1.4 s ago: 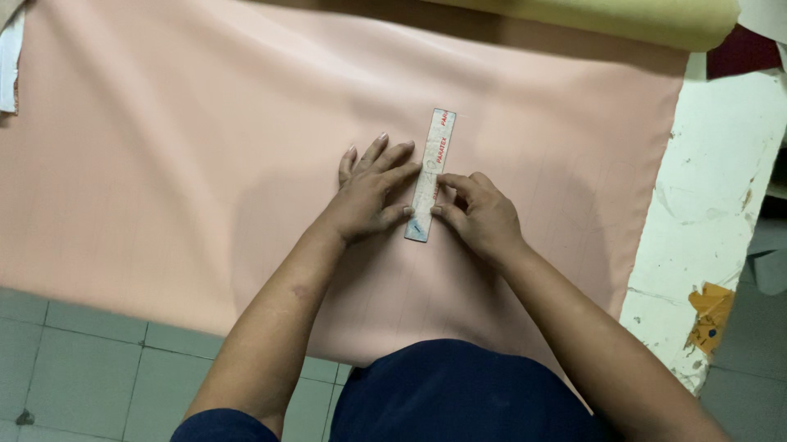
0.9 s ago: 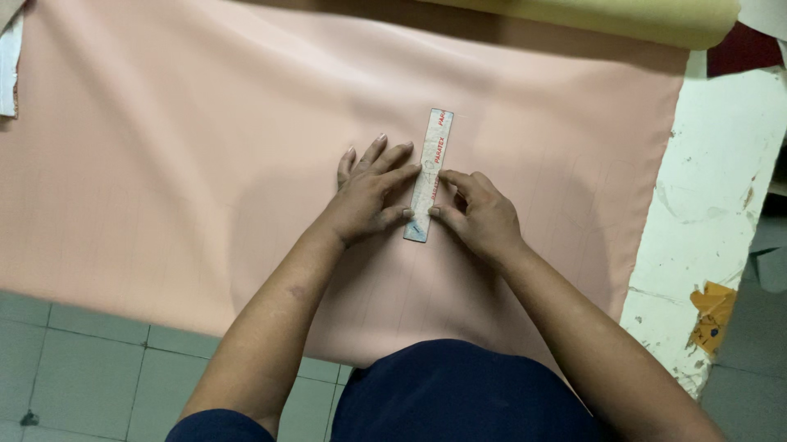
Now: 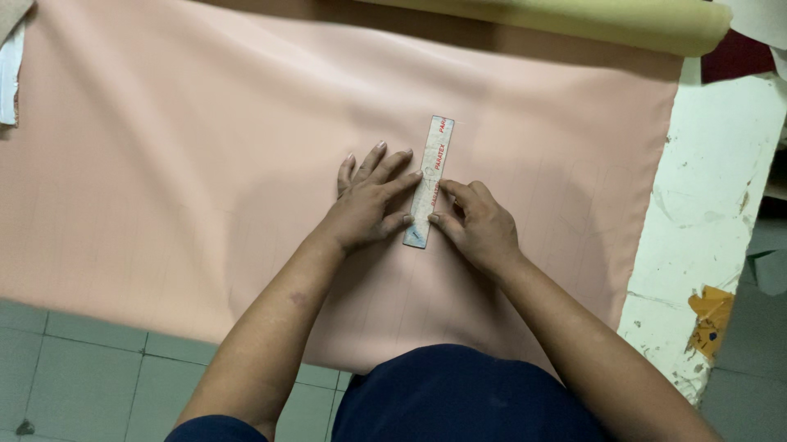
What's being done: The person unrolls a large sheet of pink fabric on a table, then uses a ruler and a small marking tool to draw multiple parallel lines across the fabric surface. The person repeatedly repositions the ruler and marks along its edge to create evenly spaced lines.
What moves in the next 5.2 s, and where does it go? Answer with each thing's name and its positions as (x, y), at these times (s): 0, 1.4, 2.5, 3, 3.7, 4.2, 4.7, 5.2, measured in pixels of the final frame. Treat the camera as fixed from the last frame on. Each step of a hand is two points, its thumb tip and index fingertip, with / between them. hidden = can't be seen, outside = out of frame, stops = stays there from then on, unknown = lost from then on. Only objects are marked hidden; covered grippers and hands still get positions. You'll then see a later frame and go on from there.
thin yellow marking tool: hidden (424, 206) (435, 130) (459, 109) (570, 306) (563, 297) hidden hidden
left hand: (413, 223)/(421, 174) (455, 241)/(456, 216) (449, 214)/(439, 179) (446, 210)/(440, 210) (417, 211)/(425, 191) (284, 261)/(273, 228) (279, 269)/(265, 232) (292, 277)/(278, 238)
right hand: (433, 218)/(443, 186) (426, 210)/(427, 205) (432, 127)/(438, 131) (456, 108)/(463, 110) (546, 309)/(570, 284) (549, 296)/(570, 277) (430, 318)/(438, 297) (439, 320)/(450, 300)

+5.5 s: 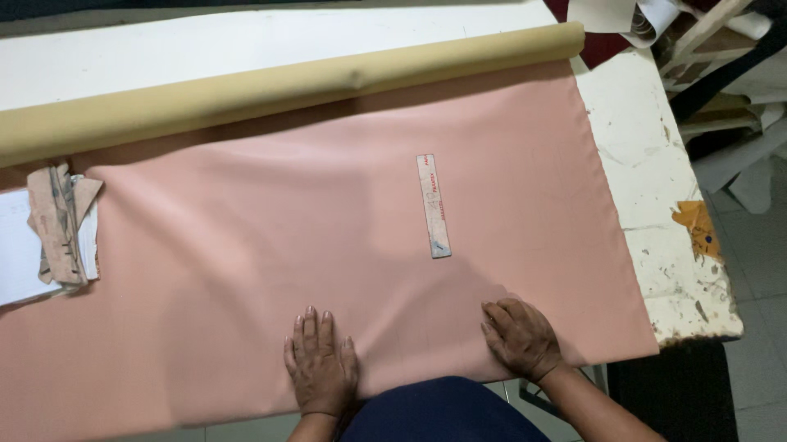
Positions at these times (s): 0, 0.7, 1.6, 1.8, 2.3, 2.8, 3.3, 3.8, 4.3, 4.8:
cardboard ruler strip with red lettering: (433, 206) (433, 206) (409, 209) (409, 209) (410, 210) (411, 209) (412, 209) stops
thin yellow marking tool: hidden hidden hidden hidden hidden hidden (442, 235) (425, 261) (448, 226) (413, 247)
left hand: (347, 342)/(324, 313) (385, 275)/(375, 247) (406, 264)/(399, 215) (404, 264)/(398, 214) (406, 263)/(401, 214) (409, 262)/(403, 214) (409, 261)/(404, 213) (412, 262)/(415, 218) (434, 250)/(428, 230) (458, 288)/(458, 267)
right hand: (486, 326)/(488, 306) (452, 229)/(450, 217) (433, 239)/(423, 225) (432, 240)/(421, 227) (429, 254)/(424, 223) (426, 271)/(424, 225) (444, 240)/(438, 240) (430, 265)/(426, 263) (439, 227)/(438, 224) (409, 252)/(413, 250)

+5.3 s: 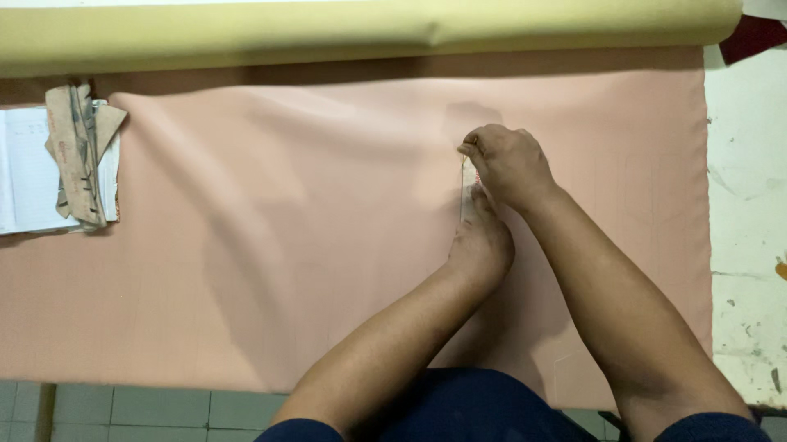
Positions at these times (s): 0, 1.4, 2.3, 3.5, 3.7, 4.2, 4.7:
cardboard ruler strip with red lettering: (471, 200) (466, 204) (447, 196) stops
thin yellow marking tool: (467, 146) (535, 236) (477, 240) (476, 244) (489, 236) (463, 259) (493, 229)
left hand: (495, 234)/(483, 199) (417, 236)/(427, 207) (433, 253)/(440, 196) (439, 256)/(446, 203) (438, 253)/(446, 205) (439, 253)/(447, 207) (445, 238)/(451, 224)
right hand: (461, 147)/(468, 148) (510, 238)/(510, 236) (471, 241)/(459, 223) (466, 249)/(462, 223) (489, 236)/(477, 235) (461, 262)/(458, 258) (481, 233)/(483, 226)

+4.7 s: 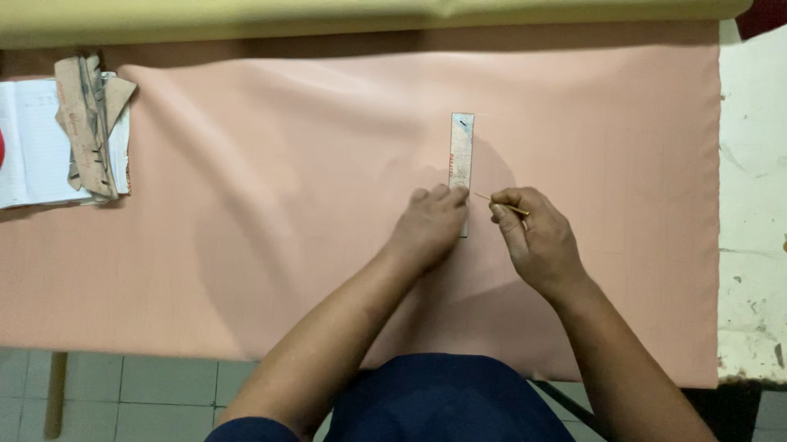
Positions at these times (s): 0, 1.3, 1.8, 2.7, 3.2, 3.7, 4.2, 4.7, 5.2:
cardboard ruler strip with red lettering: (460, 174) (464, 169) (464, 170) (433, 177) stops
thin yellow marking tool: (504, 205) (461, 108) (471, 103) (473, 185) (478, 188) (482, 195) (472, 203) (463, 213) (448, 234)
left hand: (454, 218)/(460, 204) (481, 200)/(451, 153) (482, 200)/(463, 159) (422, 222)/(423, 167) (425, 222)/(428, 169) stops
right hand: (492, 209)/(494, 202) (459, 106)/(463, 105) (468, 104)/(471, 103) (467, 190)/(458, 185) (470, 195)/(461, 187) (478, 204)/(469, 192) (449, 240)/(449, 199) (453, 215)/(451, 203) (448, 237)/(442, 230)

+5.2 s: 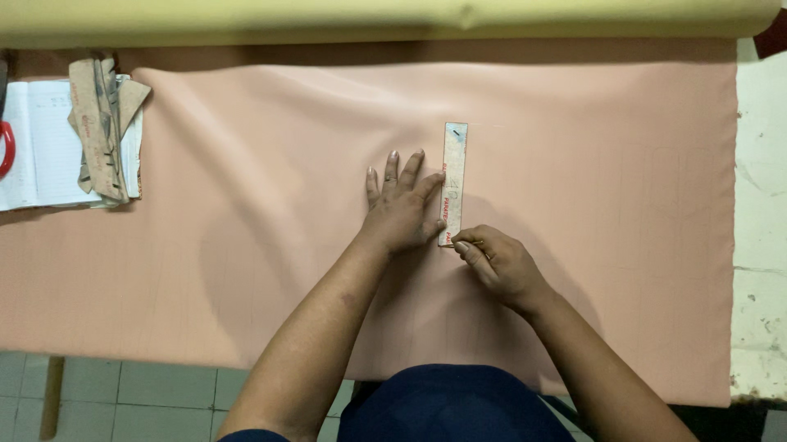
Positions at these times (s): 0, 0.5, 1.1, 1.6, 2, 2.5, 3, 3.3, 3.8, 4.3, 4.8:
cardboard ruler strip with red lettering: (453, 184) (454, 184) (455, 184) (455, 177) (456, 183) (430, 184) (430, 184) (430, 185) (431, 183) (437, 182) (438, 181)
thin yellow marking tool: (461, 243) (489, 205) (442, 223) (452, 114) (505, 108) (468, 198) (470, 203) (481, 203) (471, 206) (426, 197) (420, 222)
left hand: (440, 227)/(441, 175) (458, 219)/(459, 205) (475, 251)/(477, 235) (478, 206)/(443, 160) (463, 210)/(462, 195) (422, 225)/(421, 177) (419, 226)/(421, 179) (420, 227)/(420, 180) (419, 222)/(423, 179) (468, 241)/(467, 214) (465, 252)/(469, 230)
right hand: (461, 246)/(455, 239) (483, 208)/(482, 203) (438, 228)/(441, 227) (449, 113)/(453, 114) (506, 106)/(500, 116) (463, 206)/(452, 198) (462, 211)/(451, 201) (472, 211)/(463, 200) (464, 211)/(455, 203) (426, 198)/(427, 198) (413, 230)/(417, 227)

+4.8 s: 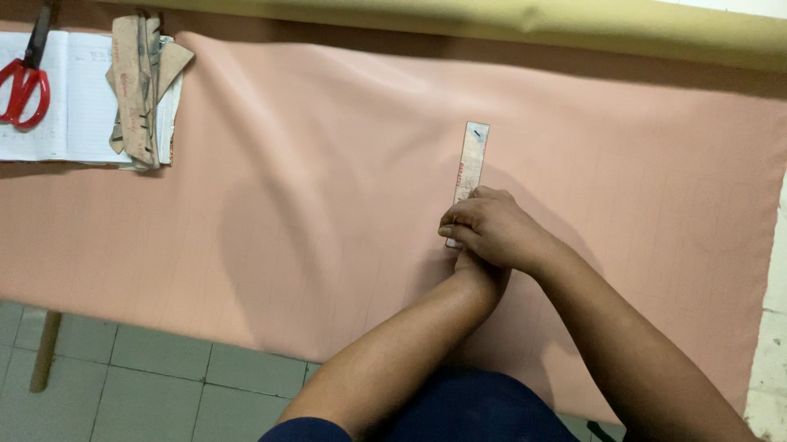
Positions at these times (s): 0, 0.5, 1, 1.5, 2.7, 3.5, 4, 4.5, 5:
cardboard ruler strip with red lettering: (467, 184) (467, 181) (469, 179) (468, 186) (466, 185) (446, 183) stops
thin yellow marking tool: (451, 225) (468, 120) (482, 111) (477, 223) (489, 231) (469, 228) (482, 224) (463, 247) (469, 242)
left hand: (486, 259)/(492, 238) (490, 203)/(477, 176) (485, 197)/(467, 161) (459, 224)/(471, 174) (450, 221)/(461, 167) (430, 230)/(440, 180) (428, 226)/(441, 180) (429, 245)/(441, 181) (429, 245)/(440, 182)
right hand: (444, 232)/(446, 229) (464, 118)/(468, 124) (480, 112)/(483, 112) (479, 223)/(476, 220) (483, 238)/(484, 220) (460, 239)/(454, 203) (470, 232)/(466, 205) (464, 252)/(450, 229) (464, 250)/(459, 221)

